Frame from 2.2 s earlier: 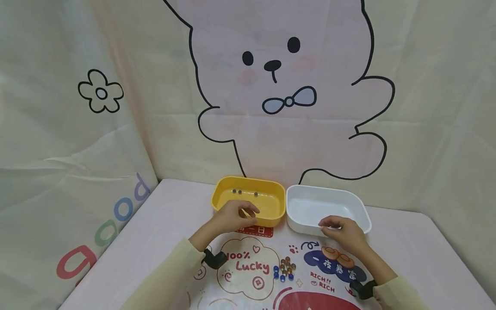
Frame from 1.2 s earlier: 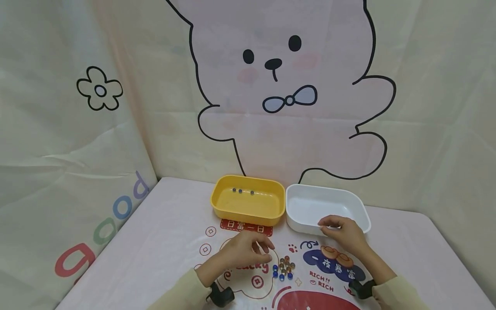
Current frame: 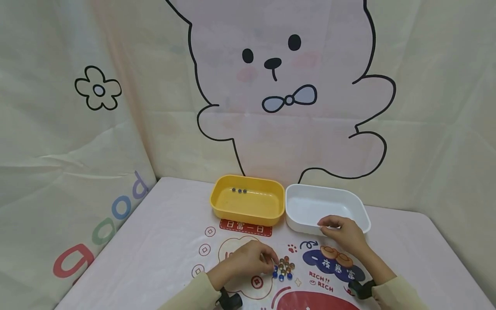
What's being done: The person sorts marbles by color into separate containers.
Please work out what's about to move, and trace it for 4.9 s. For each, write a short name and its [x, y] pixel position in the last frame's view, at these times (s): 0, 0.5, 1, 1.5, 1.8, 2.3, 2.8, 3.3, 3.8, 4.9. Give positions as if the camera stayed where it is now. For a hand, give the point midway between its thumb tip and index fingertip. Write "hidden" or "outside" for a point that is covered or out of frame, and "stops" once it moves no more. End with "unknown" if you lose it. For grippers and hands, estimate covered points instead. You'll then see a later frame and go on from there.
blue glass marble: [276, 267] [275, 268] [275, 268] [276, 267] [276, 263] [275, 254] [270, 240] [264, 223] [261, 207] [252, 193]
left hand: [279, 270] [279, 271] [279, 271] [279, 270] [279, 266] [279, 257] [273, 244] [267, 226] [263, 210] [255, 196]

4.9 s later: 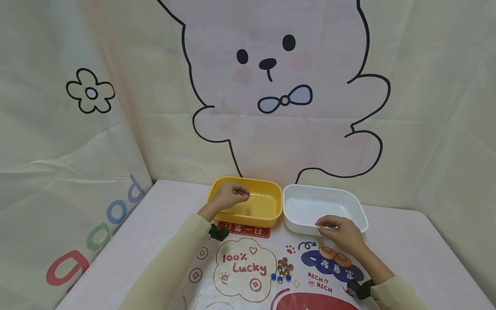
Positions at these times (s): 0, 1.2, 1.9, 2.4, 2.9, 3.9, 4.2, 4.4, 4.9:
left hand: [252, 197] [249, 204] [248, 202] [249, 203] [247, 203] [259, 231] [264, 239] [268, 248] [274, 266]

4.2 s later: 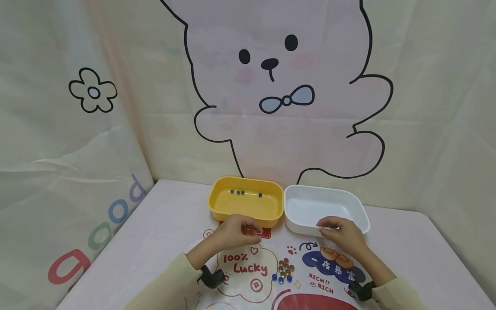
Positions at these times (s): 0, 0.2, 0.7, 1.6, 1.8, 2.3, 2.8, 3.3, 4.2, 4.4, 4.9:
blue glass marble: [274, 277] [274, 277] [274, 277] [275, 277] [275, 277] [275, 276] [275, 277] [275, 274] [271, 251] [268, 244] [264, 224]
left hand: [265, 239] [269, 248] [276, 266] [278, 280] [278, 280] [278, 280] [278, 280] [278, 278] [273, 255] [272, 249] [267, 228]

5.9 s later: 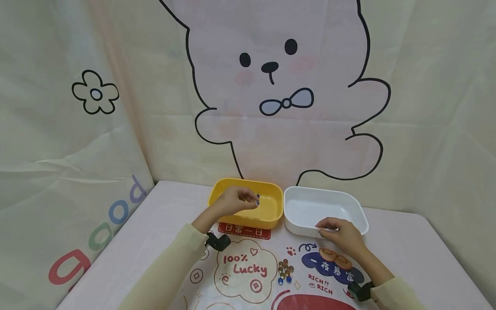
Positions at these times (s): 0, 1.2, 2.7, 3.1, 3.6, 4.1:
blue glass marble: [258, 202] [248, 194] [245, 201] [248, 196] stops
left hand: [261, 206] [251, 197] [249, 205] [249, 202] [252, 199] [255, 201]

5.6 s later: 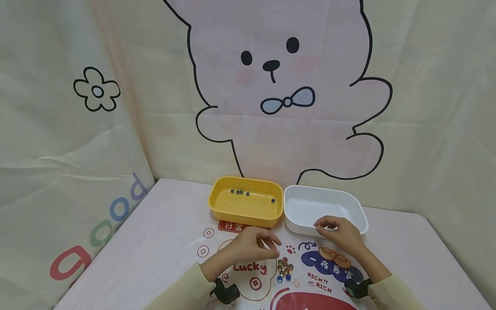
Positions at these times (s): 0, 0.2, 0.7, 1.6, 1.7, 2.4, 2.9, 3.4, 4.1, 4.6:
blue glass marble: [280, 279] [280, 279] [280, 279] [281, 279] [281, 279] [280, 279] [280, 279] [280, 269] [273, 237] [268, 216]
left hand: [284, 253] [286, 262] [288, 275] [285, 283] [285, 283] [284, 284] [284, 283] [283, 272] [277, 240] [272, 217]

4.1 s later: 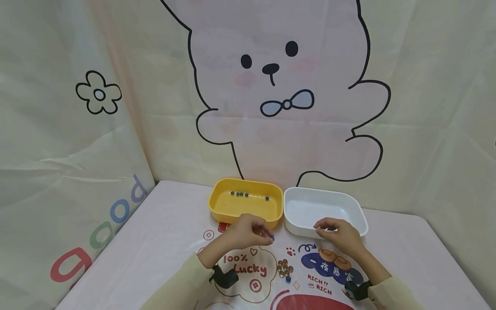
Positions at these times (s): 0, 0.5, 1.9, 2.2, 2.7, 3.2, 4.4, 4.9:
blue glass marble: [273, 239] [268, 218] [255, 194] [253, 196] [252, 201] [250, 204] [254, 200] [254, 200]
left hand: [276, 242] [272, 218] [259, 196] [258, 198] [256, 202] [254, 205] [256, 202] [258, 200]

